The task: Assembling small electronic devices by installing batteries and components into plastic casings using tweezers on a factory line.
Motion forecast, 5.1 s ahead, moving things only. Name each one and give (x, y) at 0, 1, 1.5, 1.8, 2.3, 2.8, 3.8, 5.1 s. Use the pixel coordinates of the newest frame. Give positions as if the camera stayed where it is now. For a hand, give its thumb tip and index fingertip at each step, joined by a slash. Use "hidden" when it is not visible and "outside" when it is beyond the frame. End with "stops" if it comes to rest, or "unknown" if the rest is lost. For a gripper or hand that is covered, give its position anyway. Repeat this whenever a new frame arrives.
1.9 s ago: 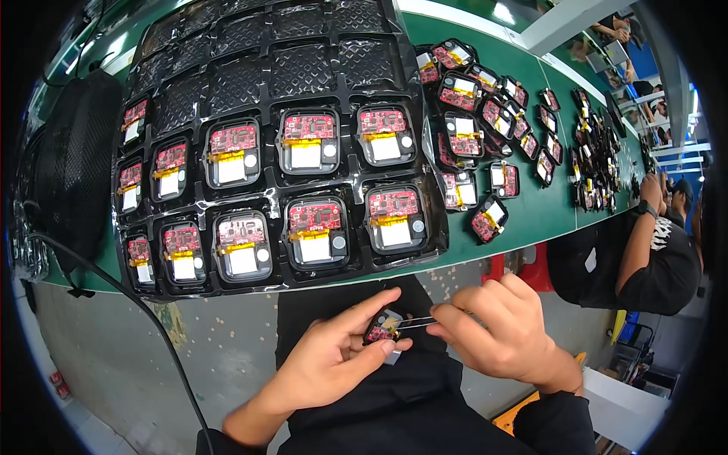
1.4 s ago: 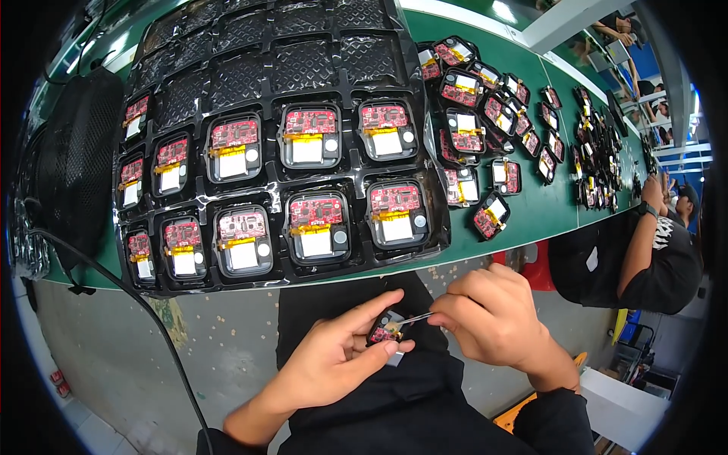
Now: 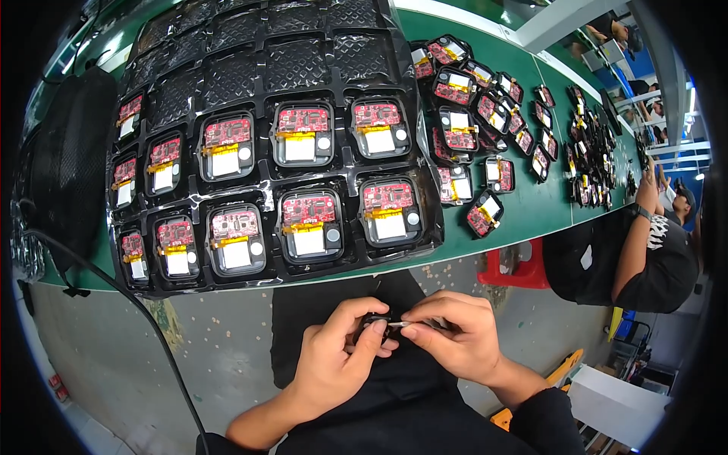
metal tweezers: (409, 324) (407, 318) (412, 322) (450, 321) (522, 108) (579, 198) (457, 341) (439, 296)
black casing with red circuit board and battery: (378, 326) (379, 317) (392, 326) (424, 327) (511, 88) stops
black casing with red circuit board and battery: hidden hidden hidden hidden (585, 189) (572, 191) (408, 326) (387, 305)
left hand: (381, 327)/(382, 307) (380, 331)/(384, 292) (381, 343)/(382, 282) (403, 361)/(383, 288) (408, 354)/(412, 312) (397, 339)/(402, 305) (404, 352)/(397, 287) (391, 328)/(373, 301)
right hand: (406, 330)/(407, 315) (398, 321)/(395, 310) (397, 329)/(394, 316) (437, 329)/(438, 312) (509, 105)/(525, 89) (573, 194)/(584, 186) (406, 356)/(426, 280) (407, 309)/(410, 297)

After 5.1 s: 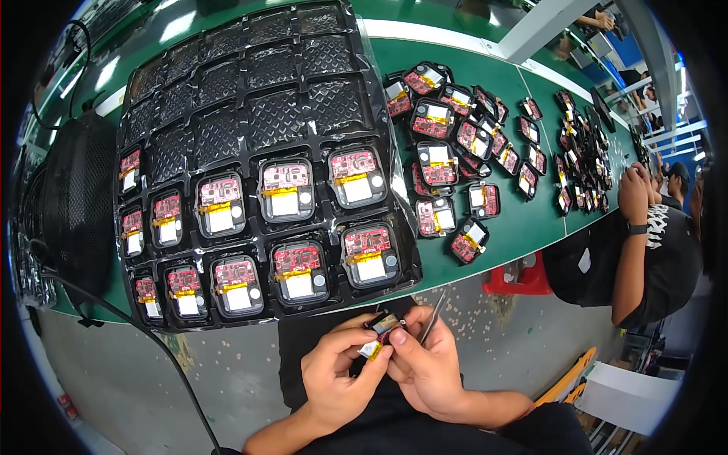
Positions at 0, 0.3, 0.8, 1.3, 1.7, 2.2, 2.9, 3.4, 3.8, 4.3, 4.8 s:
metal tweezers: (432, 318) (403, 325) (397, 322) (392, 324) (392, 329) (391, 330) (393, 332) (391, 336) (391, 338) (440, 330) (404, 343)
black casing with red circuit board and battery: (382, 330) (368, 330) (367, 335) (363, 338) (365, 342) (364, 340) (367, 344) (369, 348) (374, 352) stops
left hand: (387, 350)/(369, 327) (365, 342)/(353, 322) (366, 346)/(357, 324) (364, 351)/(350, 327) (362, 355)/(350, 333) (358, 354)/(344, 330) (363, 357)/(348, 332) (364, 361)/(355, 334) (365, 363)/(362, 337) (362, 364)/(356, 343) (368, 364)/(368, 342)
right hand: (402, 332)/(405, 320) (414, 332)/(409, 307) (429, 332)/(418, 307) (418, 330)/(410, 315) (423, 331)/(413, 317) (420, 335)/(411, 319) (422, 329)/(416, 320) (420, 334)/(411, 324) (420, 338)/(416, 326) (451, 344)/(455, 333) (432, 344)/(419, 333)

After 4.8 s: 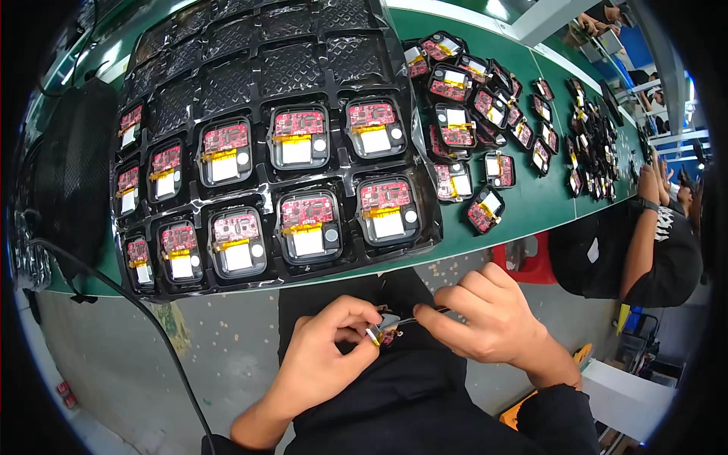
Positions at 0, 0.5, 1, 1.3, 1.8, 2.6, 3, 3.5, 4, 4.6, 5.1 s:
metal tweezers: (412, 320) (423, 315) (434, 311) (434, 317) (426, 317) (418, 303) (413, 307) (556, 181) (526, 66) (582, 208) (577, 182)
black casing with red circuit board and battery: (384, 328) (381, 326) (384, 327) (381, 322) (381, 322) (387, 314) (398, 313) (508, 178) (496, 143) (481, 106) (481, 106)
black casing with red circuit board and battery: (574, 182) (574, 182) (574, 182) (574, 182) (574, 182) (574, 182) (574, 182) hidden hidden (570, 184) (549, 187)
left hand: (372, 342)/(373, 318) (372, 328)/(368, 304) (377, 323)/(373, 303) (376, 321)/(369, 303) (375, 320)/(369, 301) (380, 323)/(376, 304) (389, 324)/(394, 301) outside outside outside outside
right hand: (440, 321)/(428, 309) (460, 295)/(465, 285) (400, 319)/(393, 308) (403, 325)/(398, 312) (404, 315)/(397, 299) (390, 318)/(390, 301) (395, 318)/(400, 303) (533, 178)/(548, 165) (501, 64)/(508, 58) (574, 207)/(576, 190) (573, 188)/(573, 163)

